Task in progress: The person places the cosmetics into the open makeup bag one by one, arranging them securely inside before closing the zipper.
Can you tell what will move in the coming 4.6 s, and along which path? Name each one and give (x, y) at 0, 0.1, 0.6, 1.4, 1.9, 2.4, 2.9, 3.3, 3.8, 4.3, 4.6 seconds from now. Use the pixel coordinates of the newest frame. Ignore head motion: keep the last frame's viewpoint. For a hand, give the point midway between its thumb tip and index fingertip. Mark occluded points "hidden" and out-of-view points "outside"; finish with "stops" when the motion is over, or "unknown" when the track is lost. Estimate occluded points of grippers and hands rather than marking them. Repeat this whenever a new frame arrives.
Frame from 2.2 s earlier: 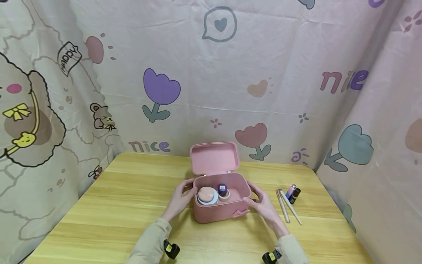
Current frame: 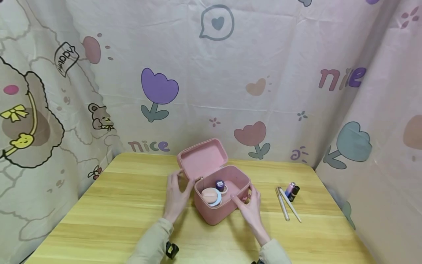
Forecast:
left hand: (184, 176) (180, 167) (178, 155) (172, 163) (171, 169) (172, 176) (173, 180) (170, 170) (172, 171) (173, 176) (173, 176)
right hand: (238, 191) (238, 191) (237, 190) (239, 188) (240, 187) (238, 189) (239, 188) (240, 187) (240, 187) (240, 186) (245, 186)

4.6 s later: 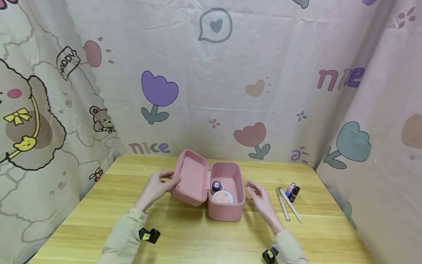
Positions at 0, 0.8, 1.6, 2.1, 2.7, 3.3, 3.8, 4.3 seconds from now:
silver-pink cosmetic pencil: (283, 205) hidden hidden (282, 204) (280, 204) (279, 203) (272, 196) (269, 188)
right hand: (244, 186) (271, 197) (278, 202) (278, 200) (279, 200) (275, 201) (268, 194) (266, 185)

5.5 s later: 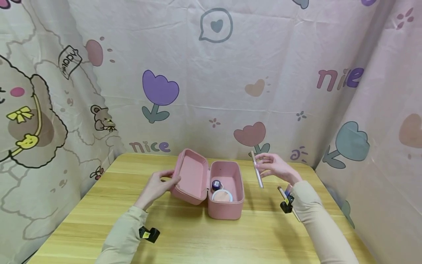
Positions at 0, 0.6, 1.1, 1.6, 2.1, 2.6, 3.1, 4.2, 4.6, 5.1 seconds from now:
silver-pink cosmetic pencil: (257, 169) (238, 165) (228, 171) (228, 177) (229, 189) stops
right hand: (253, 164) (232, 161) (222, 168) (222, 173) (226, 169) (224, 168) (235, 165) (273, 193) (286, 203) (287, 205)

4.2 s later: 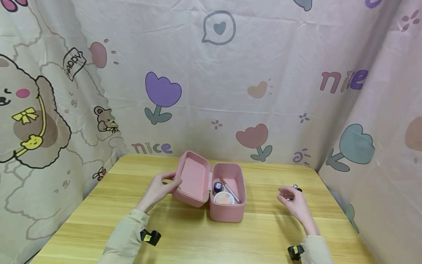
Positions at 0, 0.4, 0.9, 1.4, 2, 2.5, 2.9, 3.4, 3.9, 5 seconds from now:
white makeup brush: (292, 206) (292, 206) (292, 206) (290, 206) (288, 205) (286, 204) (282, 203) (276, 199) (271, 190) (258, 176)
right hand: (275, 196) (288, 206) (290, 208) unknown

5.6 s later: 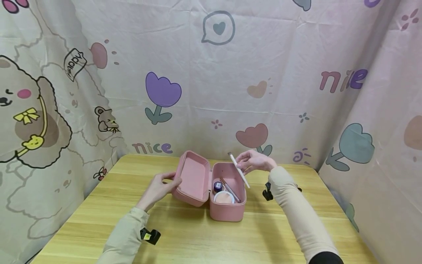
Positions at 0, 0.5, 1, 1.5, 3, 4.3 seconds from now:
white makeup brush: (239, 169) (232, 172) (232, 176) (229, 191) stops
right hand: (233, 167) (226, 169) (226, 173) (230, 170) (267, 178) (294, 185)

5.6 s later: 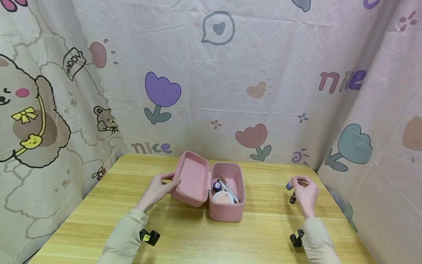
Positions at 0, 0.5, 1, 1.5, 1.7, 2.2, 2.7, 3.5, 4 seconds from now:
pink and blue lipstick tube: (291, 183) (284, 177) (275, 171) (264, 165) (260, 163) (251, 160) (239, 162) (231, 171) (231, 176)
right hand: (293, 179) (287, 172) (278, 166) (267, 160) (262, 157) (252, 154) (239, 157) (227, 165) (226, 169)

